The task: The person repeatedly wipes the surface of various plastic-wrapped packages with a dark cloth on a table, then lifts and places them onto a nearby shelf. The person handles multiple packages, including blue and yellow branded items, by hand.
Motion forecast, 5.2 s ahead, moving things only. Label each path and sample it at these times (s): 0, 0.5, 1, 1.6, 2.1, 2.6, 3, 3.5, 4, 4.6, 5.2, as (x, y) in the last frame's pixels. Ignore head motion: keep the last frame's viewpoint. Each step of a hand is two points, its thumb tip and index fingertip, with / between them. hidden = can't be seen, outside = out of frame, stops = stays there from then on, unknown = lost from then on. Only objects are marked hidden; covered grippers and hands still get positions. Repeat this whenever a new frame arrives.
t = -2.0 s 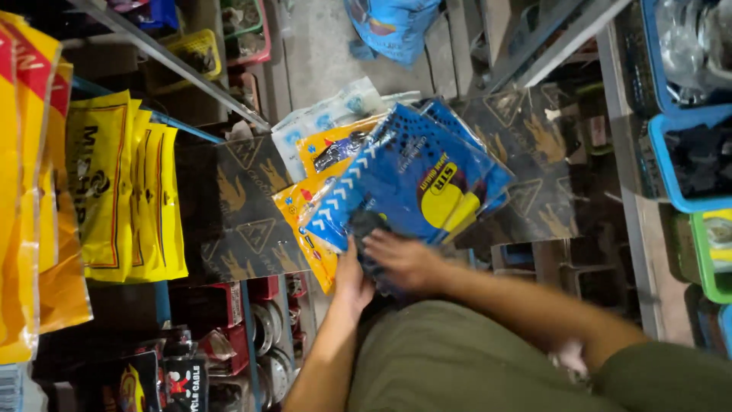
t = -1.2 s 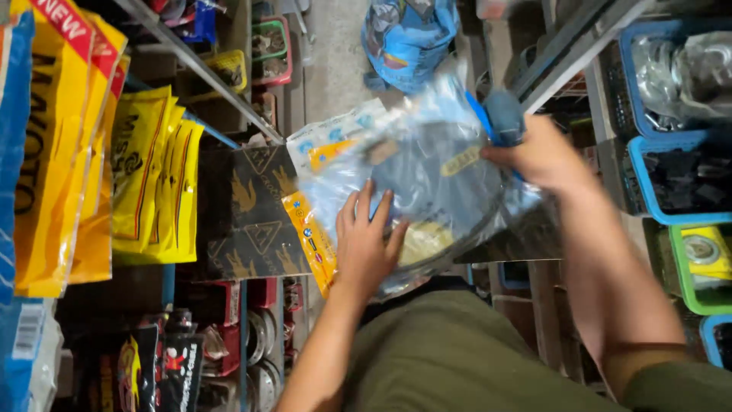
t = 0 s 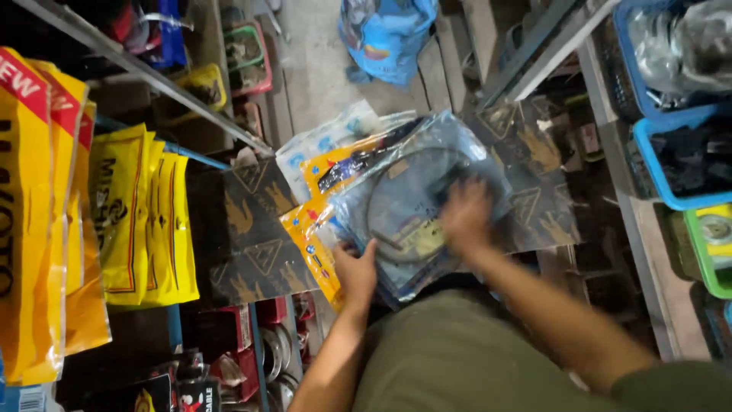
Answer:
dark wiping cloth: (471, 187) (482, 186) (401, 263) (376, 260) (508, 118) (394, 179) (358, 174) (368, 204) (362, 195) (386, 224) (401, 212)
blue STR cable package: (412, 204) (438, 202) (416, 238) (413, 217) (395, 177) (400, 203) (406, 197) (409, 202) (403, 213) (404, 203) (402, 209)
left hand: (374, 244)/(349, 246) (433, 243)/(426, 216) (356, 271)/(360, 256) (340, 269)/(324, 266) (413, 260)/(383, 223) (422, 284)/(408, 246) (366, 237)/(332, 231) (371, 249)/(377, 251) (375, 255)/(375, 258) (361, 234)/(375, 232) (371, 244)/(371, 241)
right hand: (445, 204)/(453, 182) (476, 224)/(469, 188) (424, 298)/(396, 260) (399, 264)/(377, 246) (509, 158)/(500, 106) (386, 216)/(377, 199) (351, 205)/(342, 188) (371, 232)/(356, 212) (352, 208)/(338, 203) (393, 254)/(381, 239) (403, 255)/(398, 253)

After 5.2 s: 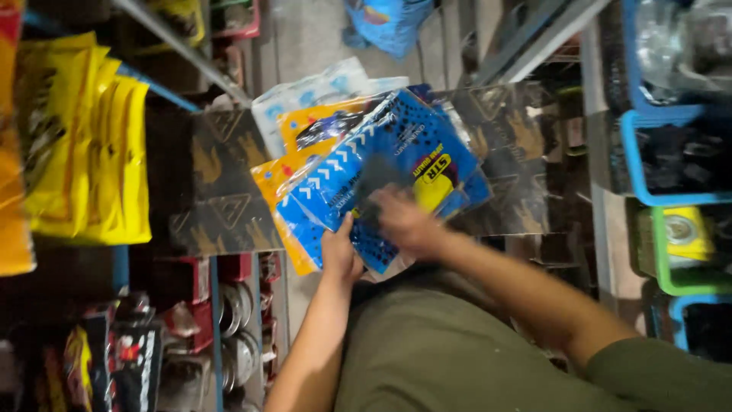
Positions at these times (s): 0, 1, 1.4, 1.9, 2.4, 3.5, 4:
dark wiping cloth: (382, 183) (375, 115) (365, 131) (350, 203) (409, 165) (410, 160) hidden
blue STR cable package: (383, 181) (368, 206) (368, 200) (368, 193) (378, 201) (303, 197) (361, 185)
left hand: (348, 212)/(348, 210) (339, 231)/(338, 231) (330, 237)/(332, 236) (281, 256)/(349, 211) (330, 226)/(334, 226) (263, 201)/(274, 185) (358, 237)/(320, 232)
right hand: (379, 227)/(373, 224) (367, 142)/(371, 135) (354, 153)/(356, 144) (375, 252)/(344, 207) (381, 208)/(392, 204) (414, 189)/(412, 173) (430, 168)/(435, 176)

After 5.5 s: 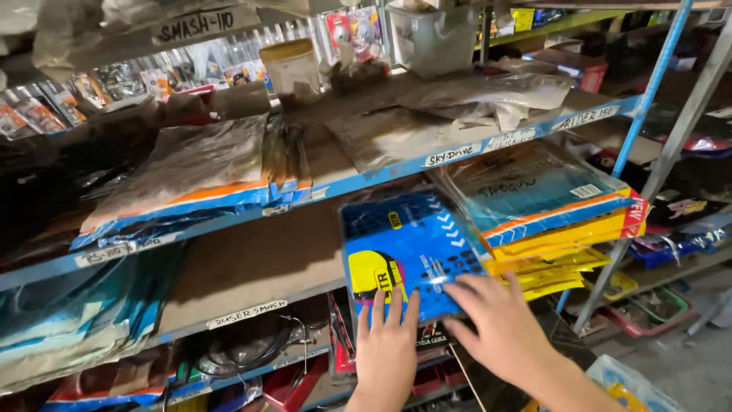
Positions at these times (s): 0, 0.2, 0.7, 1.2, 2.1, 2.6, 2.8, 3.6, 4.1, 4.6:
blue STR cable package: (409, 254) (406, 247) (408, 241) (426, 259) hidden hidden hidden hidden hidden hidden
left hand: (406, 331)/(412, 292) (407, 307)/(408, 284) (395, 305)/(391, 272) (482, 334)/(471, 299) outside outside outside outside outside outside
right hand: (446, 323)/(447, 286) (459, 298)/(443, 270) (453, 273)/(439, 257) (478, 320)/(468, 300) outside outside outside outside outside outside

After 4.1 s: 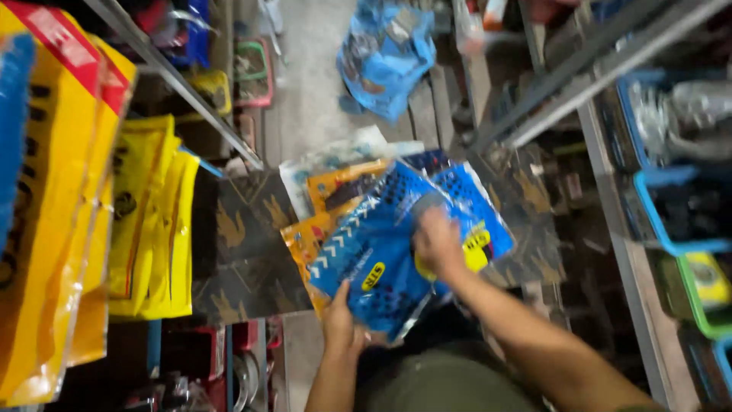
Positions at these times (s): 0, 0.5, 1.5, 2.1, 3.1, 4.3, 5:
dark wiping cloth: (431, 213) (421, 211) (399, 237) (513, 277) (338, 239) (465, 255) (406, 221)
blue STR cable package: (389, 252) (386, 259) (392, 261) (424, 257) (391, 227) (413, 262) (397, 252)
left hand: (344, 285)/(349, 279) (362, 287)/(360, 300) (338, 303)/(332, 298) (441, 371)/(432, 315) (379, 317)/(381, 295) (396, 308)/(410, 285) (340, 290)/(340, 282)
right hand: (421, 234)/(422, 214) (407, 232)/(404, 215) (387, 272)/(383, 259) (503, 256)/(511, 215) (331, 294)/(310, 285) (475, 251)/(475, 224) (406, 232)/(396, 218)

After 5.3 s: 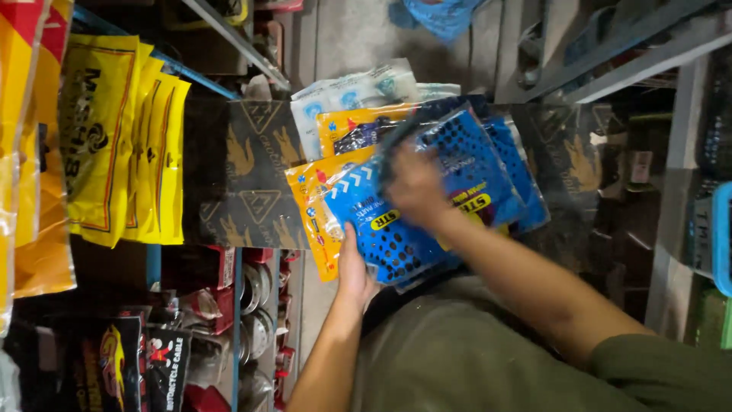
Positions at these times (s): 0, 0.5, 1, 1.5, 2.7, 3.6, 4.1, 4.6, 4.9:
dark wiping cloth: (400, 154) (457, 125) (391, 258) (517, 176) (444, 125) (500, 163) (499, 134) (498, 118) (398, 224)
blue STR cable package: (421, 197) (419, 208) (401, 220) (421, 219) (421, 209) (418, 219) (439, 207) (440, 199) (452, 190)
left hand: (347, 221)/(365, 224) (366, 231)/(364, 230) (339, 266)/(383, 240) (401, 274)/(381, 233) (392, 249)/(362, 241) (379, 254)/(377, 261) (391, 243)/(383, 252) (387, 235)/(368, 232) (364, 228)/(359, 226)
right hand: (398, 181)/(383, 153) (456, 145)/(447, 117) (400, 297)/(398, 229) (495, 190)/(495, 191) (436, 154)/(442, 130) (479, 180)/(491, 173) (513, 132)/(509, 128) (482, 129)/(494, 112) (382, 240)/(366, 217)

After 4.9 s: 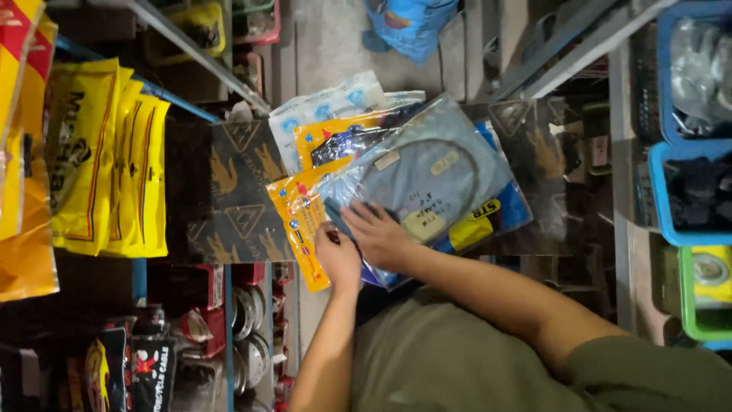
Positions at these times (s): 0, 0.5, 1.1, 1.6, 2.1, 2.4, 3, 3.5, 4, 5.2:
dark wiping cloth: (372, 220) (377, 223) (513, 143) (451, 119) (478, 197) (487, 207) hidden hidden hidden hidden
blue STR cable package: (421, 185) (410, 196) (410, 196) (408, 201) (429, 183) (415, 173) (240, 228) outside outside outside
left hand: (342, 229)/(337, 228) (356, 224)/(354, 224) (390, 255)/(376, 224) (404, 249)/(384, 222) (395, 169)/(367, 136) (382, 156)/(368, 160) (186, 388)/(199, 368) outside outside outside
right hand: (358, 237)/(340, 216) (358, 251)/(379, 214) (492, 154)/(521, 157) (425, 134)/(427, 112) (463, 215)/(459, 194) (474, 215)/(472, 197) (331, 248)/(322, 226) outside outside (31, 166)/(34, 152)

